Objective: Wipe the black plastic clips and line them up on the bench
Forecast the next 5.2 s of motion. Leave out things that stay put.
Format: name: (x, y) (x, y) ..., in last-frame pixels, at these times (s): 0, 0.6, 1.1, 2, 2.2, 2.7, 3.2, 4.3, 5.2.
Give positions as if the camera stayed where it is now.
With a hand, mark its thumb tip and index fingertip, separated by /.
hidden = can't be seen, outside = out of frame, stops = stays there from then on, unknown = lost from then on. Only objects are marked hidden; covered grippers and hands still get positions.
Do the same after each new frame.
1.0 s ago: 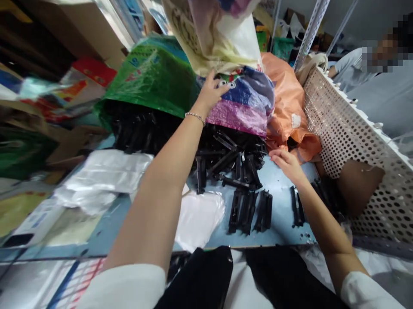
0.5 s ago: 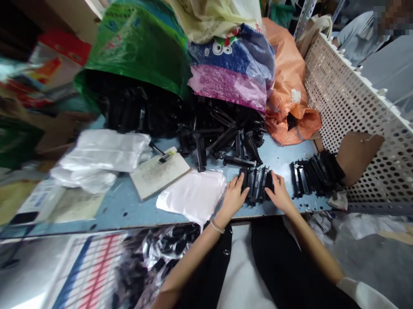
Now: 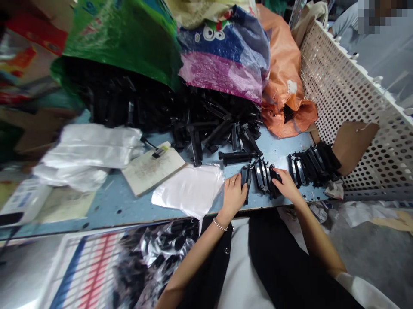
black plastic clip: (237, 157) (237, 153) (227, 179) (241, 208) (220, 209) (219, 202) hidden hidden hidden
black plastic clip: hidden hidden hidden hidden hidden hidden hidden (233, 164) (227, 185)
left hand: (244, 183)/(242, 173) (235, 165)/(231, 155) (232, 194)/(213, 168) (236, 238)/(225, 200) (225, 232)/(212, 199) (221, 219)/(209, 193) unknown
right hand: (274, 179)/(271, 169) (275, 173)/(273, 165) (235, 179)/(234, 166) (232, 198)/(235, 205) (230, 206)/(234, 201) (226, 215)/(234, 211) (248, 191)/(251, 180) (248, 160)/(247, 165) (259, 180)/(262, 169)

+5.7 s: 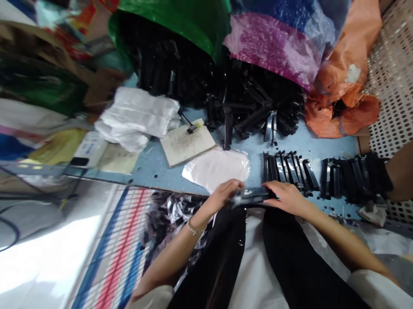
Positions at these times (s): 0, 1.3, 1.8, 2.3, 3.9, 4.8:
black plastic clip: (252, 197) (239, 172) (203, 195) hidden hidden hidden
black plastic clip: (270, 170) (270, 170) (270, 170) (261, 173) (225, 183) hidden
black plastic clip: hidden hidden hidden (278, 172) (278, 172) (256, 175)
clear plastic sleeve: hidden (219, 175) (202, 193) hidden hidden hidden
left hand: (242, 184)/(246, 192) (217, 193)/(221, 179) (199, 230)/(206, 215) unknown
right hand: (263, 200)/(260, 187) (245, 175)/(234, 190) (234, 211)/(232, 197) (263, 188)/(266, 173) (239, 218)/(234, 197) (254, 186)/(254, 180)

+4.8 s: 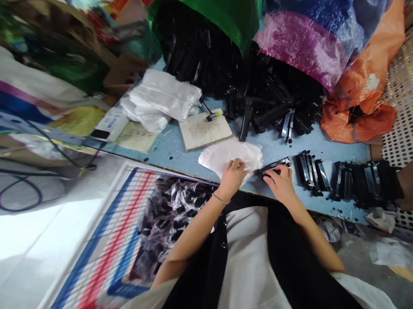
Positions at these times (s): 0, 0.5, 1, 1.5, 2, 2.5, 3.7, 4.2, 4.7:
black plastic clip: (272, 167) (280, 170) (255, 177) (262, 178) (224, 189) hidden hidden hidden hidden
black plastic clip: (305, 170) (305, 170) (305, 170) (305, 170) (305, 170) (281, 173) (251, 173) hidden hidden
black plastic clip: (321, 174) (321, 174) (321, 174) (321, 174) (321, 174) (321, 174) (321, 174) (315, 168) (304, 169)
clear plastic sleeve: (236, 161) (239, 166) (241, 167) (241, 165) (223, 187) hidden hidden hidden hidden
clear plastic sleeve: hidden hidden hidden hidden hidden hidden (240, 166) (202, 221) hidden
left hand: (244, 169)/(244, 170) (235, 165)/(241, 163) (240, 187)/(253, 175) (236, 188)/(246, 177) (222, 223)/(230, 212) unknown
right hand: (267, 179)/(267, 174) (279, 180)/(275, 183) (257, 181)/(256, 189) (256, 186)/(255, 195) (265, 192)/(261, 186) (293, 179)/(283, 173) (252, 178)/(251, 183) (307, 176)/(304, 168) (304, 177)/(303, 177)

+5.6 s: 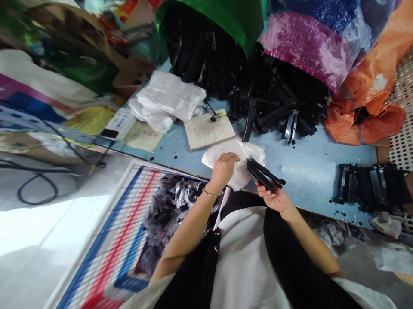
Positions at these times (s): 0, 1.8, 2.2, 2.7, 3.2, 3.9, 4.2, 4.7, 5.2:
black plastic clip: (292, 126) (302, 146) (284, 171) (286, 165) (298, 183) stops
black plastic clip: hidden hidden hidden hidden hidden (286, 147) (283, 158) (285, 158) (275, 160)
right hand: (263, 181)/(257, 183) (306, 146)/(292, 150) (291, 181)/(282, 186) (288, 175)/(287, 179) (287, 115)/(280, 109) (287, 151)/(290, 147) (294, 148)/(291, 146) (304, 143)/(294, 160) (289, 157)/(289, 169)

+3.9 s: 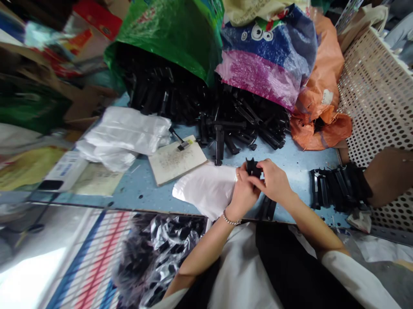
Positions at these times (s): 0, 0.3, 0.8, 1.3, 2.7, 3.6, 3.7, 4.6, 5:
black plastic clip: (253, 169) (251, 182) (254, 180) (247, 182) hidden hidden hidden hidden hidden
black plastic clip: hidden hidden hidden hidden (242, 179) (253, 182) (255, 183) (258, 190) (266, 184)
left hand: (262, 181)/(247, 165) (261, 188)/(250, 165) (261, 183)/(250, 164) (251, 181)/(248, 168) (238, 167)/(239, 162) unknown
right hand: (253, 175)/(257, 169) (257, 172)/(258, 168) (267, 164)/(264, 180) (259, 178)/(261, 189) (247, 210)/(252, 200) (261, 194)/(258, 179) (267, 177)/(266, 169) (269, 180)/(268, 179) (266, 199)/(267, 176)

